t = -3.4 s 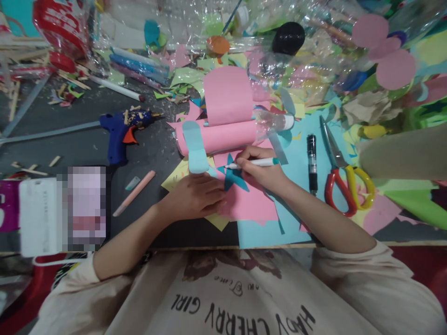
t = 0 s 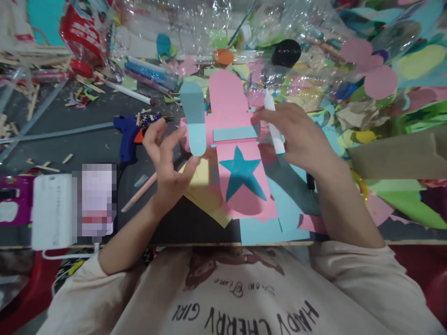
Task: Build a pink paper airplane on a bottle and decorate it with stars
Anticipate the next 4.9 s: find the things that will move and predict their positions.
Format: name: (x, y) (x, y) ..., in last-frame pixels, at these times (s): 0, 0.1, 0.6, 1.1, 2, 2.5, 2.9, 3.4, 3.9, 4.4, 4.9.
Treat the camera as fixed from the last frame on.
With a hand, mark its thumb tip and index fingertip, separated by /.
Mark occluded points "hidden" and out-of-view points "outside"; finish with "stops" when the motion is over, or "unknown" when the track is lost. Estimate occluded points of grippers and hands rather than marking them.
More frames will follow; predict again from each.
pink paper bottle airplane: (233, 135) (232, 141) (234, 146) stops
white marker with teal end: hidden (269, 129) (318, 120) (262, 151) (255, 154) (259, 152) (259, 150) (258, 150) (256, 155) stops
left hand: (198, 158)/(187, 131) (200, 160)/(197, 139) (212, 163)/(211, 145) stops

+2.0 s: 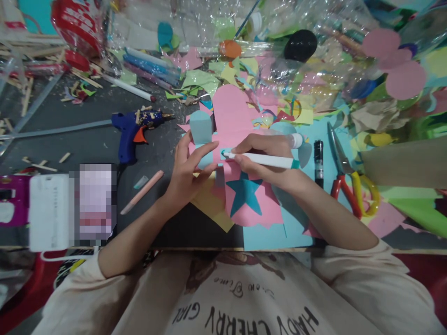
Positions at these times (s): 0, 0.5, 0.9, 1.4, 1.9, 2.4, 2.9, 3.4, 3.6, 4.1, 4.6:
white marker with teal end: (263, 159) (267, 157) (267, 155) (267, 155) (264, 160) (265, 161) (265, 159) (267, 159) (266, 160) (276, 154) (273, 156)
right hand: (230, 158)/(234, 167) (232, 155)/(241, 165) (235, 150)/(242, 163) (232, 155)/(236, 155) (228, 156)/(236, 163) (228, 161)/(242, 169) (230, 156)/(238, 164) (230, 157)/(241, 165) (230, 158)/(240, 165) (234, 158)/(244, 157) (234, 156)/(245, 161)

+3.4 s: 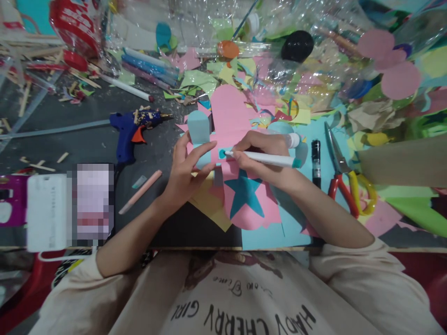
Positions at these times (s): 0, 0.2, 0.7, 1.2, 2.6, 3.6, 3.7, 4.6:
white marker with teal end: (264, 158) (263, 159) (273, 153) (270, 155) (270, 157) (272, 154) stops
left hand: (213, 167)/(214, 145) (213, 167)/(214, 145) (212, 167)/(214, 144) (212, 166)/(214, 144) (213, 167)/(215, 144) (214, 167)/(214, 144) (213, 167)/(214, 144) (205, 160)/(207, 145)
right hand: (228, 157)/(239, 164) (227, 157)/(238, 165) (232, 157)/(242, 156) (232, 156)/(242, 160) (234, 159)/(240, 164) (232, 159)/(244, 162) (232, 157)/(244, 160) (237, 154)/(246, 158)

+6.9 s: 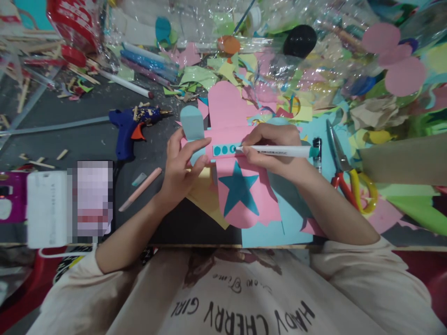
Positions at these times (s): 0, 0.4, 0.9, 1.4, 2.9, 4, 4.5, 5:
left hand: (206, 158)/(208, 141) (206, 158)/(208, 141) (206, 158)/(208, 141) (205, 158)/(207, 144) (197, 151)/(204, 140) stops
right hand: (241, 150)/(250, 157) (235, 153)/(245, 157) (238, 150)/(248, 156) (235, 155)/(243, 159) (241, 158)/(243, 162) (241, 154)/(244, 159) (241, 156)/(251, 163) (239, 155)/(245, 158)

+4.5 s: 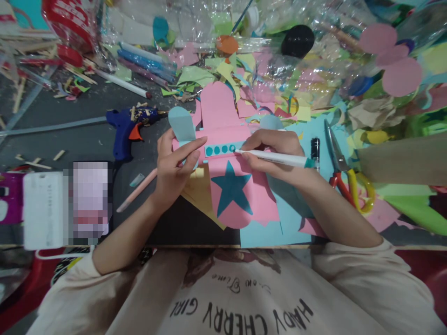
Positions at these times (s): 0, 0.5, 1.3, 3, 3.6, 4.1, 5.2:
white marker with teal end: (273, 156) (271, 156) (272, 155) (283, 151) (282, 150) (283, 151) (287, 145)
left hand: (195, 151)/(202, 140) (195, 151)/(203, 140) (195, 151)/(202, 140) (195, 150)/(201, 139) (195, 150)/(202, 140) (195, 150)/(201, 140) (214, 172)/(208, 164)
right hand: (239, 157)/(249, 164) (237, 155)/(243, 159) (237, 154)/(245, 159) (249, 151)/(258, 159) (247, 148)/(256, 152) (246, 153)/(259, 158) (266, 136)/(247, 141)

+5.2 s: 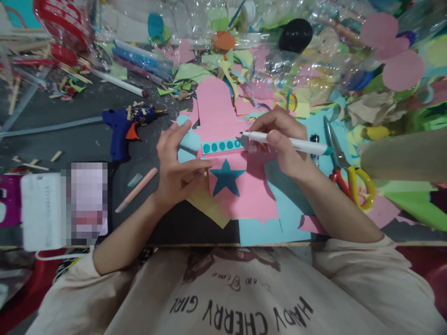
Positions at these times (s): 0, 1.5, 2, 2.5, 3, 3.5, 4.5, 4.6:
white marker with teal end: (285, 142) (290, 141) (287, 142) (291, 143) (290, 142) (290, 143) (291, 143) (294, 140)
right hand: (263, 134)/(245, 139) (251, 141)/(259, 145) (253, 142)/(261, 149) (254, 143)/(264, 152) (253, 138)/(263, 149) (253, 142)/(263, 152) (252, 144)/(263, 154) (254, 140)/(264, 150)

